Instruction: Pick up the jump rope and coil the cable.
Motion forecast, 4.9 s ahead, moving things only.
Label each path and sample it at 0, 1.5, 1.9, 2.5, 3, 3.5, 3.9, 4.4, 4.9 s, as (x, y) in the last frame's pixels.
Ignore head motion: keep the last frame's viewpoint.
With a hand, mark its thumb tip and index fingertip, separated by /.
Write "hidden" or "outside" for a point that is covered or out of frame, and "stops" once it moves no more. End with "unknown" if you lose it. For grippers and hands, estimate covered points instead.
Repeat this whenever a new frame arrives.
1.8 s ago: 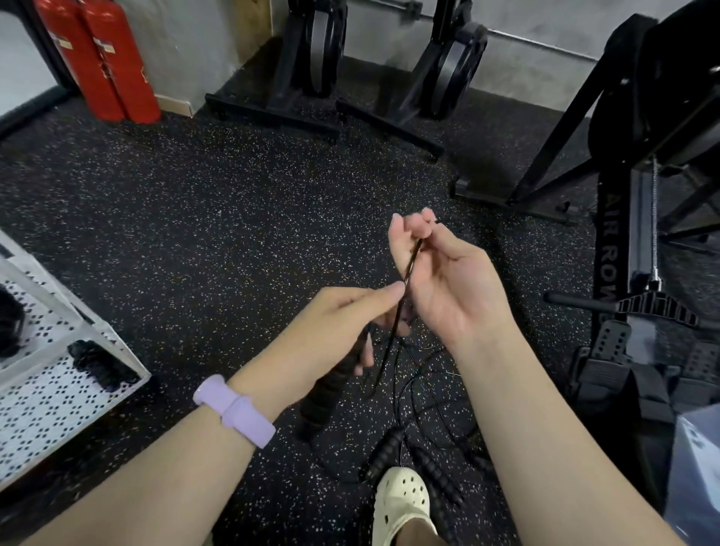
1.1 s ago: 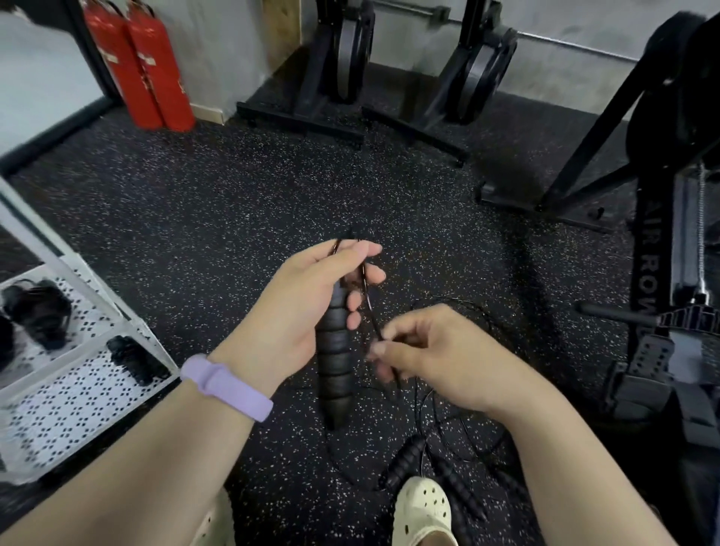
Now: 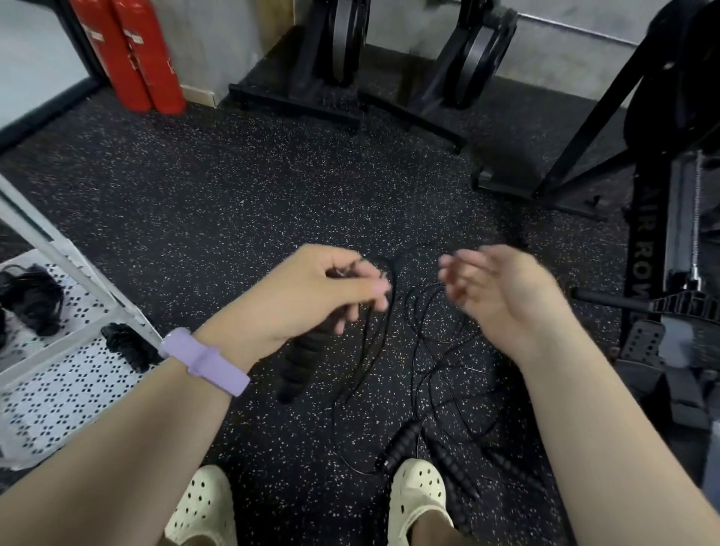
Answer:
black jump rope with foam handles: (313, 343) (304, 325) (289, 334) (312, 330) (306, 350) (328, 335) (340, 339) (353, 363) (355, 340)
left hand: (385, 290)/(384, 299) (345, 246)/(353, 249) (355, 245)/(359, 261) (351, 246)/(360, 262) (372, 281)/(383, 307) (368, 247)/(385, 266) (349, 227)/(375, 275) (384, 261)/(395, 302) (384, 259)/(379, 279)
right hand: (476, 253)/(453, 260) (348, 332)/(344, 334) (387, 241)/(379, 239) (351, 347)/(345, 352) (412, 222)/(403, 237) (349, 338)/(356, 350) (396, 248)/(396, 285) (382, 275)/(386, 300) (391, 243)/(378, 288)

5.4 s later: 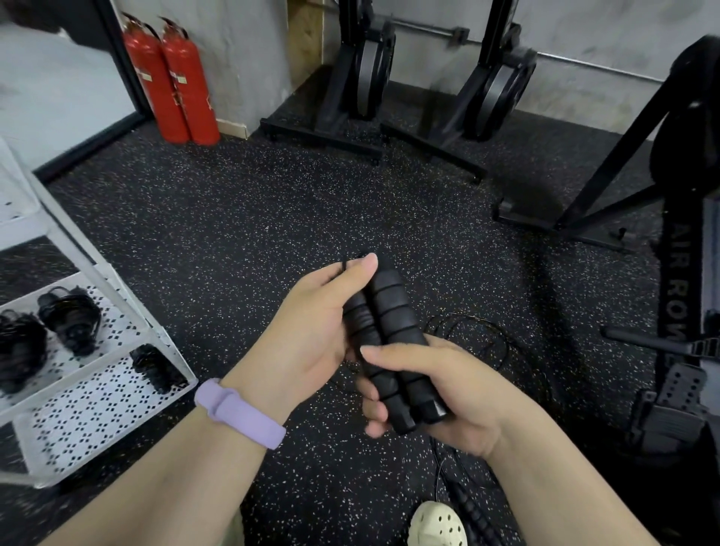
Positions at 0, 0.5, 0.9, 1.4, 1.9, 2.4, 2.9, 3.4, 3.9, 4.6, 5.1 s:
black jump rope with foam handles: (388, 332) (411, 322) (412, 323) (411, 325) (413, 320) (411, 309) (413, 317) (448, 284) (461, 287) (406, 342) (404, 314)
left hand: (381, 259)/(383, 275) (347, 252)/(352, 307) (327, 263)/(331, 267) (347, 267)/(345, 274) (325, 235)/(359, 235) (357, 253)/(371, 307) (401, 274)/(426, 338) (373, 262)/(386, 328) (363, 267)/(322, 314) (371, 313)/(387, 328) (393, 278)/(392, 305)
right hand: (355, 362)/(348, 355) (386, 354)/(379, 347) (385, 352)/(374, 343) (387, 357)/(374, 347) (405, 351)/(369, 351) (385, 337)/(385, 338) (381, 353)/(382, 341) (403, 303)/(403, 287) (441, 317)/(444, 293) (396, 407)/(402, 401) (386, 361)/(380, 307)

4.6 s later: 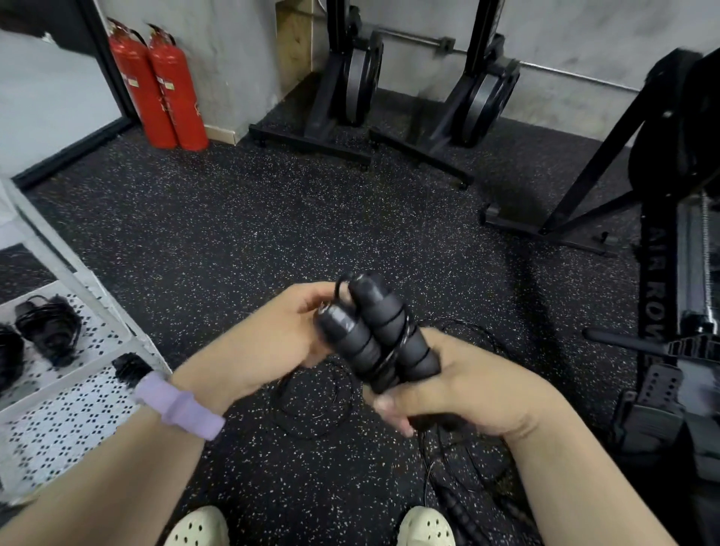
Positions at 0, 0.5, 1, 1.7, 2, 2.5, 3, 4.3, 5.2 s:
black jump rope with foam handles: (385, 347) (383, 319) (392, 294) (357, 305) (354, 316) (390, 303) (393, 291) (453, 274) (349, 363)
left hand: (351, 318)/(367, 333) (372, 284)/(372, 310) (339, 266)/(345, 319) (384, 289)/(344, 353) (354, 287)/(322, 339) (368, 262)/(375, 294) (359, 263)/(371, 297) (347, 264)/(321, 300) (358, 288)/(327, 322)
right hand: (374, 412)/(379, 406) (366, 366)/(361, 312) (360, 326)/(369, 294) (373, 351)/(373, 296) (332, 364)/(359, 277) (395, 313)/(333, 320) (386, 319)/(355, 282) (433, 291)/(445, 254) (366, 420)/(338, 374)

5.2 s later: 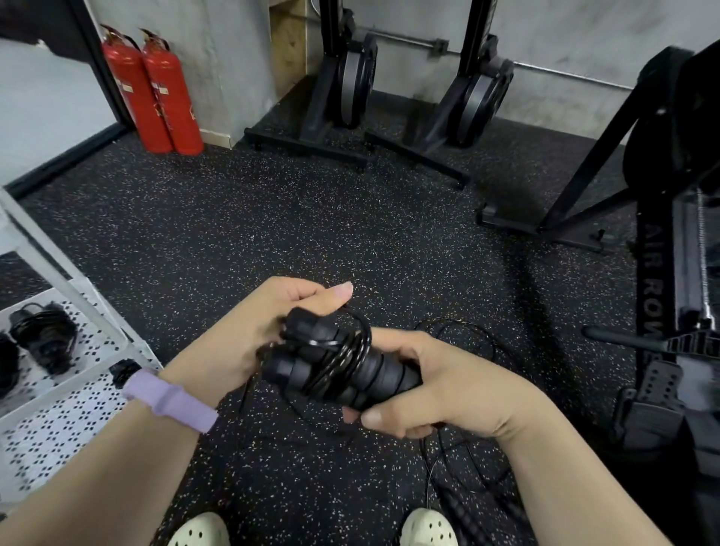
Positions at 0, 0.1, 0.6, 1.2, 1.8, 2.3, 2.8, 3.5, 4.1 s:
black jump rope with foam handles: (347, 366) (350, 356) (372, 309) (378, 298) (394, 283) (477, 252) (437, 277) (382, 433) (363, 336)
left hand: (354, 290)/(324, 326) (356, 319)/(342, 348) (328, 304)/(321, 330) (337, 286)/(323, 318) (338, 274)/(333, 305) (337, 293)/(325, 310) (342, 283)/(314, 324) (384, 352)/(338, 390) (353, 315)/(365, 335)
right hand: (364, 424)/(335, 377) (368, 408)/(337, 357) (375, 356)/(369, 261) (372, 335)/(358, 302) (388, 313)/(372, 289) (461, 267)/(453, 248) (420, 296)/(432, 264) (416, 470)/(382, 445) (381, 378)/(353, 273)

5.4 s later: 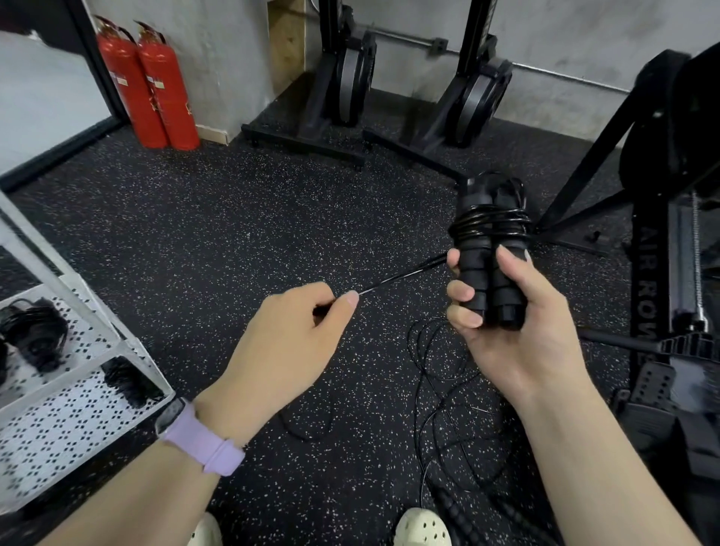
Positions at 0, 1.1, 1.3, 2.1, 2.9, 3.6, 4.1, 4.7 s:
black jump rope with foam handles: (491, 248) (354, 434) (347, 416) (411, 273) (423, 269) (393, 294) (464, 283) (334, 452)
left hand: (355, 291)/(322, 332) (379, 374)/(356, 374) (372, 358)/(353, 363) (368, 298)/(361, 341) (357, 295)/(344, 332) (345, 333)/(325, 350) (338, 315)/(308, 336) (362, 311)/(335, 339)
right hand: (488, 256)/(475, 233) (384, 469)/(351, 420) (378, 460)/(330, 408) (411, 296)/(397, 274) (422, 284)/(404, 272) (385, 313)/(387, 301) (448, 294)/(456, 283) (360, 494)/(337, 432)

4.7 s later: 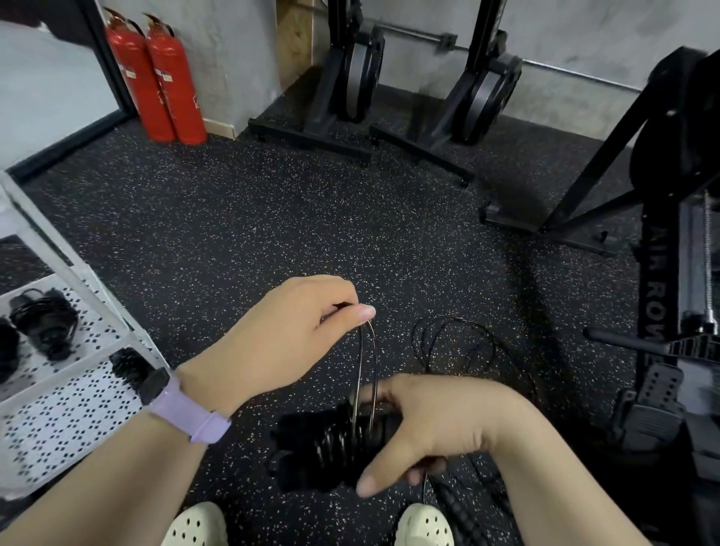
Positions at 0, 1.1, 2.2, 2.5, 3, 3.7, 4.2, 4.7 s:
black jump rope with foam handles: (343, 445) (415, 282) (388, 305) (382, 312) (400, 316) (415, 314) (399, 307) (409, 294)
left hand: (372, 305)/(345, 333) (363, 273)/(353, 330) (390, 302)/(386, 347) (389, 284)/(363, 332) (396, 294)/(384, 359) (411, 340)/(404, 356) (413, 347)/(393, 331) (389, 297)/(406, 298)
right hand: (368, 487)/(345, 425) (430, 299)/(400, 290) (404, 291)/(396, 251) (387, 320)/(399, 265) (387, 342)/(363, 301) (393, 333)/(400, 292) (404, 296)/(381, 294) (420, 281)/(395, 285)

